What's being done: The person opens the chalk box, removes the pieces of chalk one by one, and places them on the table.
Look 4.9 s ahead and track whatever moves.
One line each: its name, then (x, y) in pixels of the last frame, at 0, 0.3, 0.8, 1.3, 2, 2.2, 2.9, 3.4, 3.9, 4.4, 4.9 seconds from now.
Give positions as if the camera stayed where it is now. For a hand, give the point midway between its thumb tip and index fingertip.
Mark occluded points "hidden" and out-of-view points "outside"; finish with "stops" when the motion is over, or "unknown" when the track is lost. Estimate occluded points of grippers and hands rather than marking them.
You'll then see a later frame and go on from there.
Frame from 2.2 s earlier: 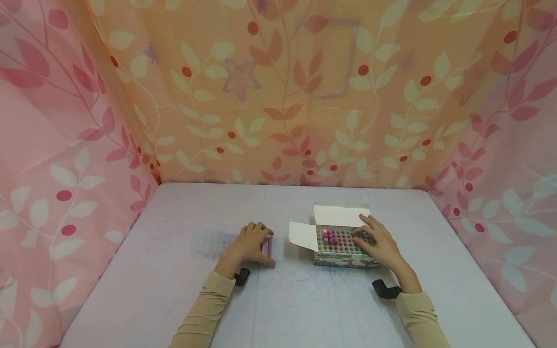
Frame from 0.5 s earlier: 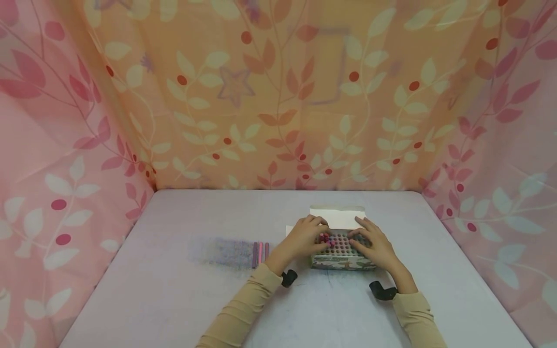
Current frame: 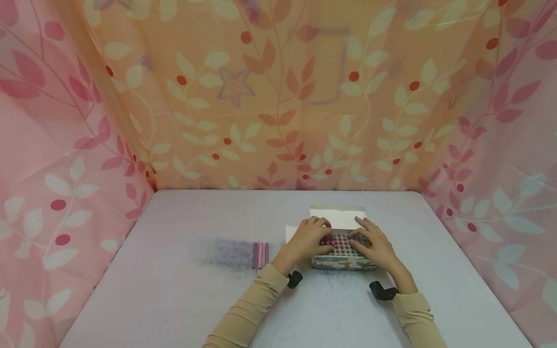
reddish pink chalk stick: hidden hidden (335, 235) (335, 232) (310, 233) (300, 232) (270, 228) (255, 239) (248, 252) stops
left hand: (333, 246) (333, 245) (337, 237) (335, 234) (310, 230) (300, 229) (268, 226) (254, 234) (248, 243) stops

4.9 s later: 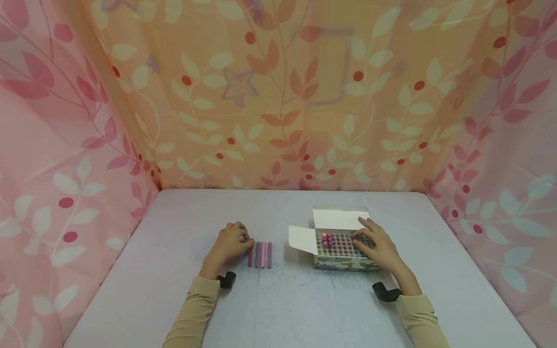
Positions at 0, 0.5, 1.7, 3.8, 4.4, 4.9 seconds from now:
left hand: (249, 246) (249, 247) (273, 235) (332, 245) stops

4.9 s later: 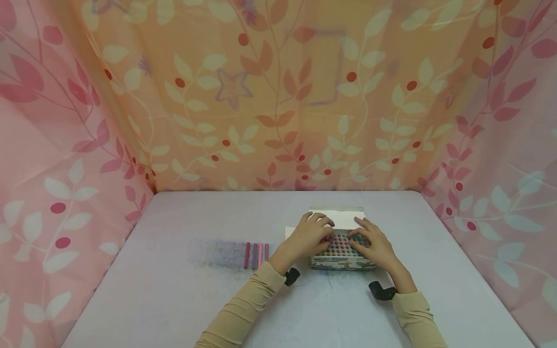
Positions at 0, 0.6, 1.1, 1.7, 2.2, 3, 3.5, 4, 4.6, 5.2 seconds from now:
magenta chalk stick: hidden (329, 235) (323, 235) (305, 234) (285, 233) (260, 230) (247, 235) (239, 250) (238, 257) (238, 257)
left hand: (330, 242) (330, 239) (325, 236) (304, 231) (284, 230) (259, 229) (246, 230) (239, 239) (238, 247) (239, 248)

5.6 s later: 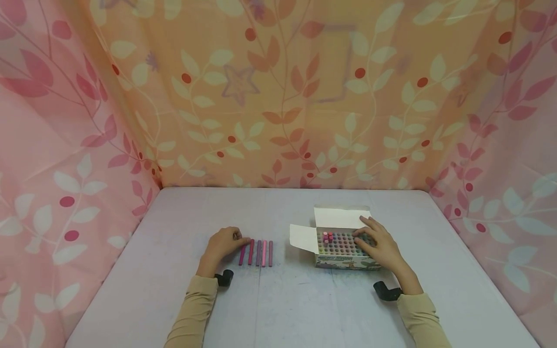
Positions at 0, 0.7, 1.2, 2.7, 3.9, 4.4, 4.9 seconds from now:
left hand: (243, 243) (262, 231) (283, 226) (334, 240) (333, 238) stops

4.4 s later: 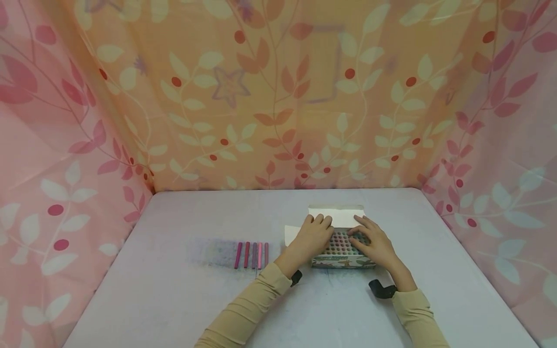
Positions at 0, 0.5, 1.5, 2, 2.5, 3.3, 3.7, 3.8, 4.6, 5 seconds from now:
dark crimson chalk stick: hidden hidden (325, 231) (316, 229) (295, 230) (266, 235) (254, 239) (252, 239) (230, 252) (229, 256)
left hand: (329, 236) (329, 234) (326, 225) (314, 223) (293, 225) (263, 228) (252, 231) (251, 231) (230, 243) (230, 245)

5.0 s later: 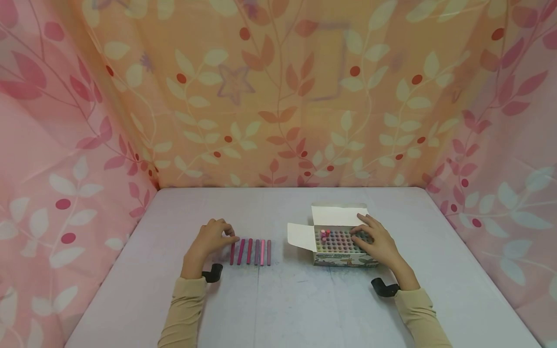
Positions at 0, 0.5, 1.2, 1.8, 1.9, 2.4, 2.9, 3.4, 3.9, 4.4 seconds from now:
left hand: (233, 241) (236, 240) (236, 241) (237, 239) (238, 238) (255, 235) (279, 230) (303, 230) (323, 237) (328, 235)

